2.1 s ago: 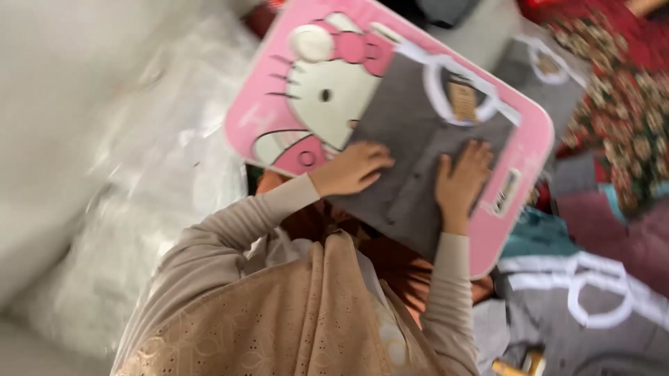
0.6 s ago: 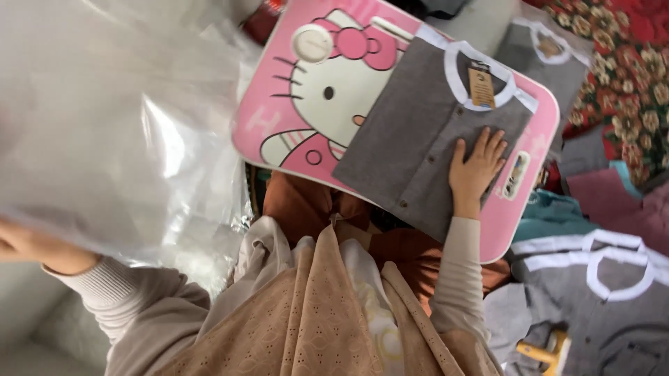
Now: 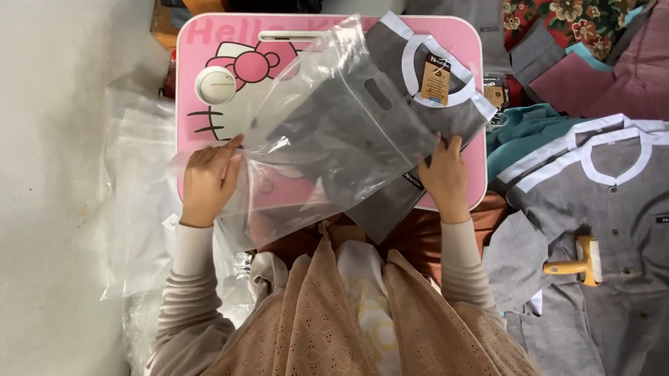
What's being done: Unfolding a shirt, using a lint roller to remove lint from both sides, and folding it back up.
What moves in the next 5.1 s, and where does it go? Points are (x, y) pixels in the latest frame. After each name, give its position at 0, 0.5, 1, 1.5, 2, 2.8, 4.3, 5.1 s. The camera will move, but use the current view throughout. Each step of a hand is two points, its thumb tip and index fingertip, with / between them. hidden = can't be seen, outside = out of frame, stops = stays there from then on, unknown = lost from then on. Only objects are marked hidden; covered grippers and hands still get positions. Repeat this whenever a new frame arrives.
folded gray shirt with white collar and tag: (387, 131) (377, 126) (370, 134) (365, 129) (368, 121) (373, 87) (435, 100) (380, 146)
clear plastic zip bag: (314, 141) (297, 126) (294, 99) (270, 98) (234, 95) (219, 100) (262, 104) (282, 115)
left hand: (239, 155)/(241, 141) (344, 186)/(340, 152) (324, 142)/(332, 126) (375, 145)/(371, 127) (256, 129)/(257, 127) (261, 144)/(268, 143) (320, 164)/(284, 131) (290, 112)/(285, 122)
right hand: (416, 154)/(436, 144) (386, 180)/(415, 151) (348, 231)/(356, 179) (380, 192)/(366, 178) (387, 157)/(375, 146) (370, 91)/(389, 67) (443, 136)/(464, 141) (408, 186)/(400, 165)

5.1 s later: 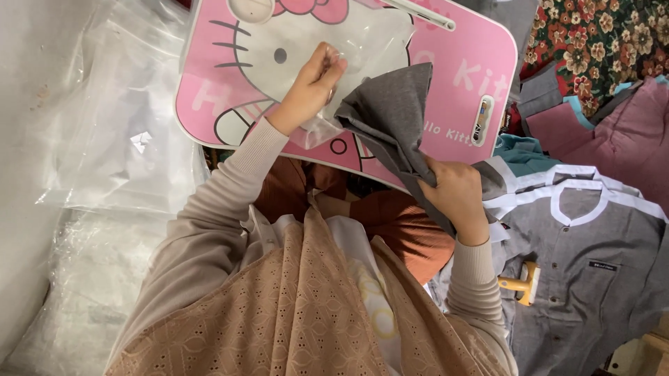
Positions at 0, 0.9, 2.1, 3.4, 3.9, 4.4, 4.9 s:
folded gray shirt with white collar and tag: (402, 131) (445, 165) (425, 53) (389, 99) (376, 103) (370, 102) (376, 107)
clear plastic zip bag: (355, 57) (345, 47) (436, 88) (391, 89) (379, 88) (373, 86) (380, 90)
left hand: (343, 62)/(334, 71) (413, 108)/(423, 106) (456, 192)/(504, 209) (403, 186)/(415, 165) (338, 187)/(323, 149) (342, 191)/(308, 156) (340, 189)/(310, 150)
right hand: (422, 177)/(422, 154) (449, 178)/(482, 191) (394, 99)/(438, 62) (455, 192)/(457, 172) (439, 171)/(466, 148) (414, 167)/(442, 140) (423, 167)/(435, 150)

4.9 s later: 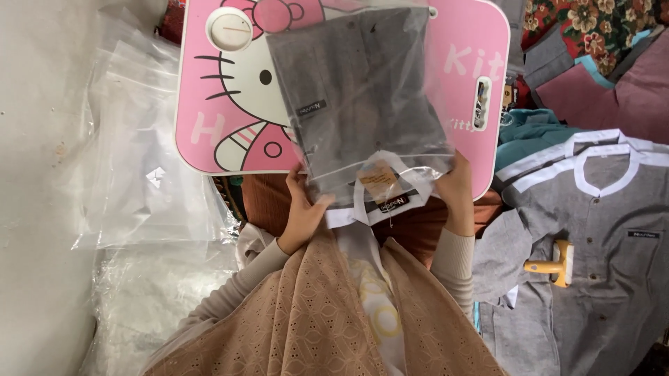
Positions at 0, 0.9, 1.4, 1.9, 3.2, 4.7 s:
folded gray shirt with white collar and tag: (361, 110) (364, 117) (463, 90) (405, 73) (368, 121) (364, 125)
clear plastic zip bag: (361, 92) (365, 101) (461, 93) (430, 92) (379, 120) (380, 126)
left hand: (336, 197)/(302, 163) (323, 199)/(296, 160) (289, 26)/(280, 89) (413, 329)/(465, 256) (332, 103)/(318, 60) (331, 101)/(316, 64)
right hand: (419, 161)/(430, 142) (439, 171)/(458, 146) (648, 74)/(630, 67) (629, 36)/(637, 46) (491, 35)/(463, 47) (404, 138)/(428, 110)

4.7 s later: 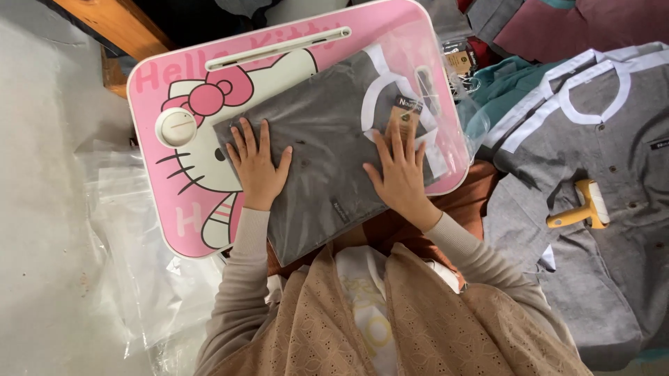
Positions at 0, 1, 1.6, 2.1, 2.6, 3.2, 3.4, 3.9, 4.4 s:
folded gray shirt with white collar and tag: (329, 155) (363, 130) (365, 127) (365, 127) (365, 127) (365, 127) (365, 127) (363, 132) (369, 112)
clear plastic zip bag: (345, 148) (362, 117) (364, 114) (364, 114) (364, 114) (364, 114) (364, 114) (362, 119) (369, 98)
left hand: (290, 147)/(264, 120) (335, 131)/(321, 102) (334, 48)/(313, 31) (332, 54)/(311, 37) (337, 41)/(310, 23) (356, 94)/(335, 68) (358, 111)/(330, 78) (312, 151)/(289, 131) (334, 135)/(320, 128)
right hand: (367, 155)/(377, 121) (384, 86)/(405, 52) (379, 37)/(396, 10) (377, 44)/(393, 18) (382, 29)/(395, 5) (364, 93)/(379, 64) (375, 106)/(393, 70) (418, 151)/(435, 121) (434, 153)/(443, 143)

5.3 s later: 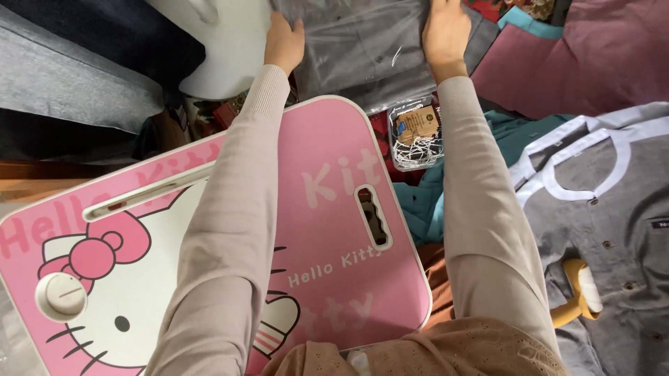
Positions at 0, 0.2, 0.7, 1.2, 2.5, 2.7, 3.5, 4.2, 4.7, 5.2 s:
folded gray shirt with white collar and tag: (366, 31) (346, 36) (349, 45) stops
clear plastic zip bag: (366, 31) (346, 36) (349, 45) stops
gray button shirt with white collar: (617, 266) (617, 266) (617, 266) (617, 266) (641, 316) (631, 320) (635, 345) (587, 321) (458, 300) (300, 263)
left hand: (296, 22)/(285, 12) (296, 62)/(287, 53) (313, 156)/(301, 124) (320, 248)/(303, 219) (316, 252)/(300, 228) (313, 247)/(300, 225) (512, 230)/(493, 213) (480, 132)/(473, 102) unknown
right hand: (443, 15)/outside (413, 53)/(421, 35) (379, 191)/(390, 164) (400, 275)/(401, 257) (491, 272)/(534, 273) (503, 288)/(512, 287) (540, 362)/(559, 351) (561, 371)/(548, 343) (424, 375)/(412, 357) (350, 339)/(347, 321)

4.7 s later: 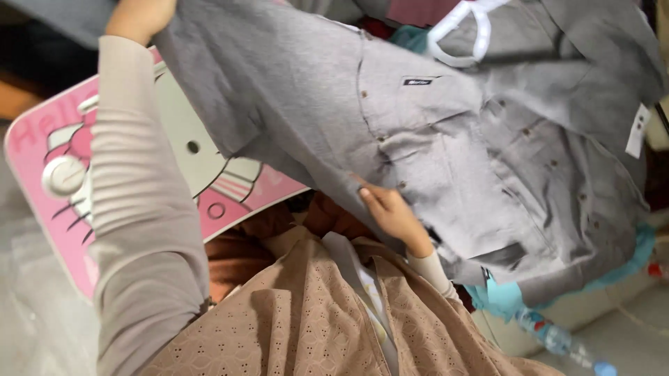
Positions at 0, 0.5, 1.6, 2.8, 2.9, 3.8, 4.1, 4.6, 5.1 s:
gray button shirt with white collar: (387, 141) (267, 154) (235, 194) (203, 150) stops
right hand: (366, 195)/(357, 190) (297, 165)/(291, 147) (254, 135)/(248, 103) (244, 99)/(249, 56) (252, 119)/(265, 75) (282, 144)/(285, 110) (360, 105)/(347, 103) (354, 119)/(356, 111) (337, 122)/(338, 123)

